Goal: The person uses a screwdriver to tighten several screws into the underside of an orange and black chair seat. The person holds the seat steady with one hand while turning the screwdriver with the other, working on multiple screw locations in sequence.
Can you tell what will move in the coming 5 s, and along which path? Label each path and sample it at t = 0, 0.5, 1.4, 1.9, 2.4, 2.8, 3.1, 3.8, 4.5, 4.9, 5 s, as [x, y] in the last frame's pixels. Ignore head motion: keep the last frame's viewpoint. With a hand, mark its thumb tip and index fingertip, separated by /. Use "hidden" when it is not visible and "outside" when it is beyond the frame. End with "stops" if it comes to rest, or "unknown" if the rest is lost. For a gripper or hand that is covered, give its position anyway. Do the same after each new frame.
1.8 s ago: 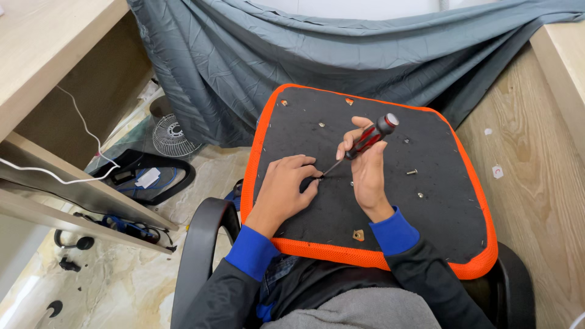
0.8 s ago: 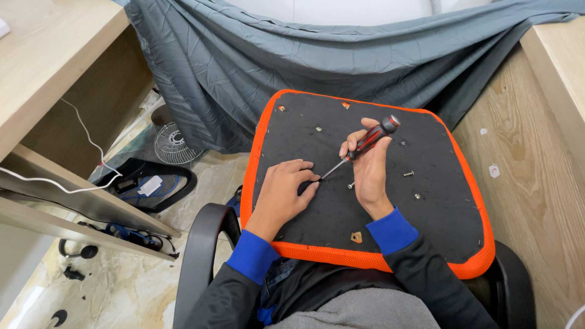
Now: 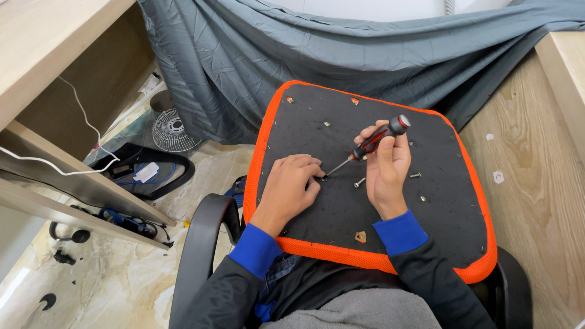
left hand: [313, 181]/[318, 174] [312, 180]/[317, 176] [317, 175]/[321, 165] [350, 171]/[343, 161] [360, 165]/[354, 157] [353, 164]/[347, 162] [352, 166]/[349, 161] [347, 158]/[342, 156] [328, 164]/[310, 139] [327, 164]/[311, 143] [327, 164]/[311, 143]
right hand: [390, 136]/[379, 123] [383, 139]/[380, 119] [395, 135]/[382, 114] [381, 135]/[380, 130] [377, 138]/[379, 122] [397, 136]/[375, 120] [394, 131]/[382, 119] [392, 132]/[388, 118] [415, 126]/[394, 120] [403, 127]/[391, 122] [417, 133]/[393, 119]

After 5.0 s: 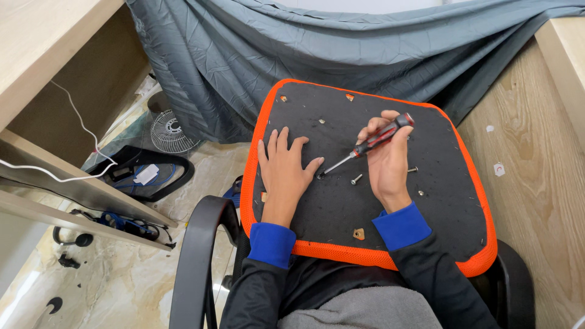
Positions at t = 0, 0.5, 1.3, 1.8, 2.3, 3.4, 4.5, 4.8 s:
right hand: [407, 126]/[383, 113] [400, 126]/[375, 112] [375, 132]/[375, 116] [375, 129]/[374, 121] [379, 131]/[376, 122] [376, 128]/[375, 116] [395, 125]/[379, 117] [387, 129]/[377, 117]

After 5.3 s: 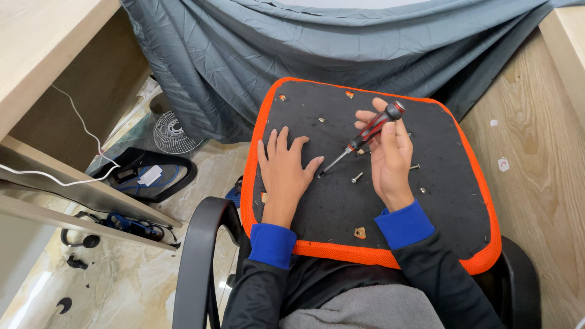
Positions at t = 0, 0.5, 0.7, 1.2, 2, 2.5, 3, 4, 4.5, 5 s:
right hand: [391, 124]/[378, 105] [383, 128]/[375, 109] [375, 123]/[377, 116] [379, 126]/[376, 122] [397, 129]/[381, 109] [397, 129]/[379, 111] [398, 127]/[380, 108] [388, 128]/[375, 112] stops

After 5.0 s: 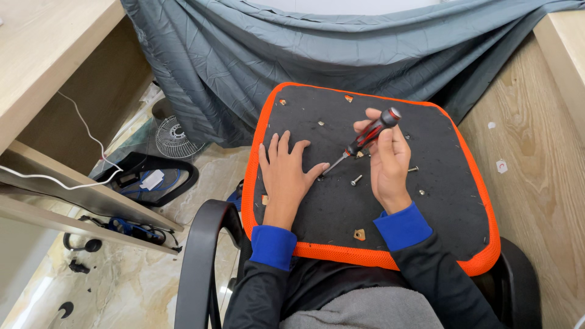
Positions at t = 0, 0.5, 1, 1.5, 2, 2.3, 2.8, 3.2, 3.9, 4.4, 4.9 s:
left hand: [326, 167]/[305, 144] [326, 166]/[305, 143] [326, 163]/[307, 146] [315, 189]/[316, 177] [314, 188]/[315, 177] [315, 188]/[317, 178] [318, 183]/[314, 178] [321, 182]/[315, 177] [323, 183]/[315, 178] [323, 183]/[315, 176] [314, 184]/[316, 176]
right hand: [387, 132]/[373, 116] [381, 132]/[367, 115] [377, 133]/[371, 115] [385, 129]/[375, 112] [384, 134]/[373, 118] [394, 134]/[378, 115] [394, 129]/[377, 116] [377, 132]/[381, 123] [368, 132]/[397, 99] [374, 136]/[399, 100] [375, 131]/[399, 100]

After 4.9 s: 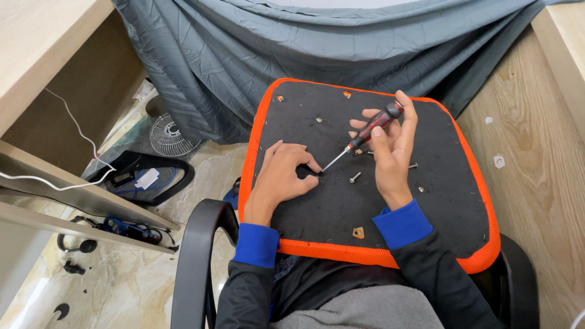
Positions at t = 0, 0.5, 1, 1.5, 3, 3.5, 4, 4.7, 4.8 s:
red and black screwdriver: [367, 133] [368, 138] [367, 140] [369, 145] [365, 151] [370, 159] stops
left hand: [312, 181]/[314, 173] [314, 180]/[318, 172] [350, 163]/[344, 157] [349, 165]/[343, 161] [343, 167]/[337, 165] [348, 170]/[343, 161] [352, 170]/[343, 160] [332, 177]/[327, 160] [321, 179]/[320, 161]
right hand: [374, 127]/[398, 96] [372, 136]/[400, 107] [368, 143]/[396, 112] [364, 155]/[400, 119] [357, 160]/[390, 130] [362, 163]/[399, 140] [363, 163]/[404, 134] [359, 161]/[400, 131] [359, 160]/[402, 131]

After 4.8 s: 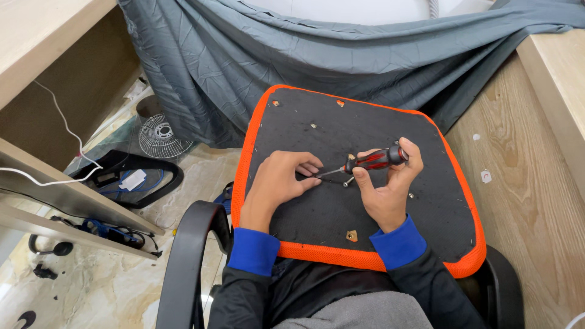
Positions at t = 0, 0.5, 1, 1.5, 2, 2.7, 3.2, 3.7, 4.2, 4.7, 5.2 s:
red and black screwdriver: [367, 162] [369, 163] [369, 159] [368, 161] [372, 161] [372, 161] [375, 160] [464, 131] [448, 132] [440, 131] [442, 131]
small metal screw: [314, 178] [314, 178] [314, 178] [314, 179] [316, 179] [315, 179] [315, 177] [364, 159] stops
left hand: [317, 184]/[317, 166] [305, 171]/[306, 163] [311, 163]/[307, 165] [312, 161]/[309, 168] [315, 160]/[309, 171] [318, 165]/[310, 171] [313, 176]/[310, 170] [319, 168]/[316, 148] [390, 167]/[385, 136] [375, 162]/[371, 147] [373, 160]/[371, 149]
right hand: [356, 167]/[399, 140] [366, 168]/[408, 139] [367, 164]/[408, 132] [363, 167]/[405, 138] [373, 159]/[409, 131] [366, 163]/[408, 132] [370, 159]/[420, 131] [463, 134]/[527, 122] [444, 131]/[494, 119] [436, 129]/[478, 110] [436, 128]/[479, 113]

